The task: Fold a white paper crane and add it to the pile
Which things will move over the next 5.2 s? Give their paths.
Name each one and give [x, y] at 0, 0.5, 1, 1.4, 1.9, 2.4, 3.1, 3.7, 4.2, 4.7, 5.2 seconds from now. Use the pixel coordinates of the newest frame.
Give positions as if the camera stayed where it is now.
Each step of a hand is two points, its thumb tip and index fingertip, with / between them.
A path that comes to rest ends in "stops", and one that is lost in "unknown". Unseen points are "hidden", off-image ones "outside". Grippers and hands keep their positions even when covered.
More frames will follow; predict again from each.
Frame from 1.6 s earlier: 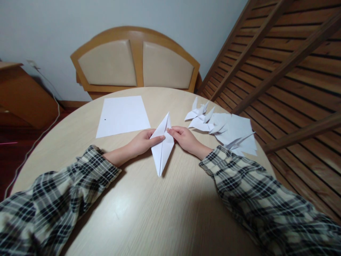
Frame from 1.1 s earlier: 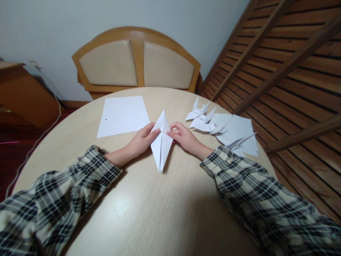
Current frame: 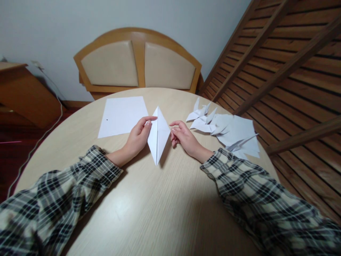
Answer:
partly folded white paper crane: [158, 135] [164, 139] [157, 139] [156, 143] [160, 136] [163, 134] [160, 131] stops
left hand: [152, 123]/[156, 120] [160, 133]/[160, 132] [165, 139]/[165, 137] [166, 143]/[168, 138] [149, 119]/[157, 127] [163, 133]/[161, 138] [158, 127]/[157, 132] [163, 132]/[157, 120] [151, 124]/[154, 125] [153, 123]/[155, 128] [153, 123]/[155, 130]
right hand: [172, 129]/[170, 127] [167, 136]/[165, 135] [165, 137]/[163, 133] [160, 143]/[162, 134] [167, 132]/[170, 133] [168, 129]/[172, 129] [169, 132]/[167, 137] [166, 137]/[163, 131] [167, 134]/[165, 126] [163, 142]/[163, 136] [163, 141]/[163, 138]

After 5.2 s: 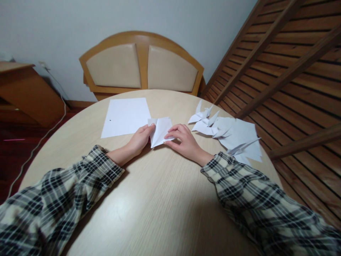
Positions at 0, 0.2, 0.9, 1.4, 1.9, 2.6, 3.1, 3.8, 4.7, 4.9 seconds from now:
partly folded white paper crane: [161, 132] [161, 132] [162, 133] [162, 133] [162, 130] [166, 128] [165, 128] [164, 131] [165, 137] [166, 138]
left hand: [156, 125]/[157, 131] [156, 125]/[156, 132] [158, 127]/[157, 134] [156, 126]/[156, 134] [157, 125]/[159, 129] [167, 137]/[162, 121] [165, 140]/[164, 124] [161, 130]/[162, 126] [162, 133]/[161, 135] [163, 133]/[161, 138]
right hand: [165, 143]/[166, 139] [165, 142]/[166, 140] [166, 140]/[168, 140] [168, 140]/[168, 142] [172, 135]/[169, 133] [175, 132]/[170, 130] [179, 130]/[173, 125] [179, 129]/[176, 128] [173, 133]/[171, 128] [172, 133]/[171, 128]

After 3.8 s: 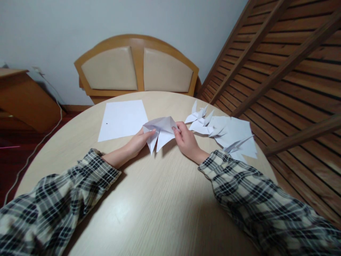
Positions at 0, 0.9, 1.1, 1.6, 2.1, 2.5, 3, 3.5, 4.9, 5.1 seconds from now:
partly folded white paper crane: [160, 132] [162, 138] [163, 139] [163, 139] [167, 138] [167, 140] [167, 140] [168, 149] stops
left hand: [157, 131]/[158, 127] [158, 134]/[158, 137] [159, 134]/[158, 139] [158, 128]/[159, 137] [157, 129]/[160, 137] [161, 134]/[158, 144] [161, 138]/[161, 144] [163, 145]/[159, 153] [163, 148]/[160, 152] [163, 149]/[160, 153]
right hand: [175, 130]/[172, 129] [169, 134]/[167, 129] [168, 134]/[167, 129] [170, 132]/[168, 130] [172, 128]/[171, 128] [171, 130]/[170, 130] [170, 131]/[171, 130] [171, 133]/[170, 132] [168, 129]/[169, 134] [166, 131]/[168, 135]

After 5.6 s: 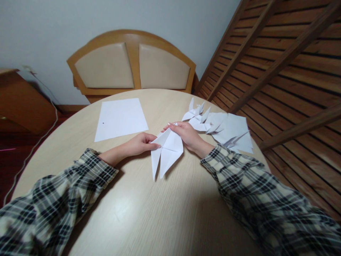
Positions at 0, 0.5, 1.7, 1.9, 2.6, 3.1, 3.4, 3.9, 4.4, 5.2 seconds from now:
partly folded white paper crane: [167, 148] [167, 148] [167, 150] [168, 149] [166, 150] [163, 139] [164, 140] [162, 140] [159, 137] [160, 136]
left hand: [161, 147]/[159, 151] [161, 147]/[159, 150] [163, 140]/[157, 150] [163, 143]/[162, 149] [163, 144]/[161, 151] [158, 134]/[149, 144] [158, 136]/[148, 145] [159, 137]/[157, 142] [155, 133]/[154, 138] [158, 135]/[152, 142]
right hand: [167, 125]/[165, 130] [171, 119]/[166, 126] [164, 127]/[163, 132] [166, 126]/[165, 132] [166, 125]/[163, 135] [164, 133]/[165, 136] [166, 127]/[167, 135] [164, 133]/[165, 135] [166, 136]/[166, 137] [164, 135]/[162, 130]

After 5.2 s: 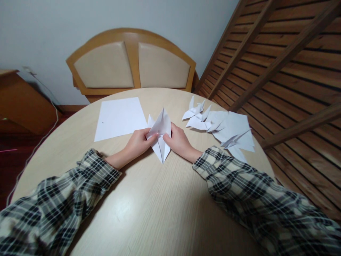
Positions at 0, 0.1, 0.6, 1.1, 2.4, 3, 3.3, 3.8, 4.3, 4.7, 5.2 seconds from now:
partly folded white paper crane: [160, 135] [159, 134] [155, 130] [155, 134] [156, 139] [162, 142] [163, 143] [162, 145] [163, 147] [163, 148] [163, 150]
left hand: [159, 135]/[153, 142] [158, 134]/[153, 140] [155, 130]/[155, 133] [156, 133]/[156, 135] [159, 137]/[158, 134] [164, 141]/[161, 142] [165, 145]/[164, 145] [166, 146]/[167, 143] [166, 147]/[168, 142] [166, 150]/[168, 146] [166, 154]/[166, 152]
right hand: [165, 134]/[163, 130] [164, 132]/[164, 131] [165, 130]/[162, 128] [164, 135]/[163, 135] [162, 135]/[162, 127] [170, 128]/[162, 115] [173, 124]/[166, 110] [170, 122]/[161, 118] [163, 138]/[164, 139] [167, 130]/[168, 138] [172, 122]/[168, 131]

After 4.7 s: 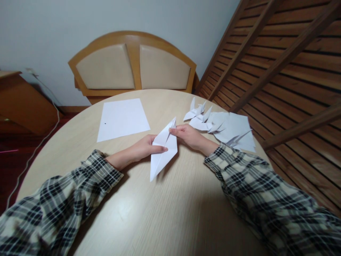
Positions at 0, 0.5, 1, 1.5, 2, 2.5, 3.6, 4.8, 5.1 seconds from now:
partly folded white paper crane: [164, 149] [164, 151] [165, 152] [161, 138] [158, 135] [160, 137] [163, 151] [162, 155] [163, 150]
left hand: [168, 151]/[169, 147] [168, 155]/[167, 152] [168, 155]/[169, 151] [165, 140]/[165, 137] [161, 132]/[161, 132] [161, 133]/[160, 121] [165, 139]/[162, 147] [167, 143]/[165, 151] [168, 150]/[165, 149]
right hand: [168, 130]/[169, 139] [173, 122]/[169, 132] [176, 119]/[181, 133] [178, 117]/[174, 124] [165, 132]/[169, 133] [164, 129]/[166, 136] [164, 134]/[166, 142] [167, 128]/[171, 138] [170, 125]/[174, 134]

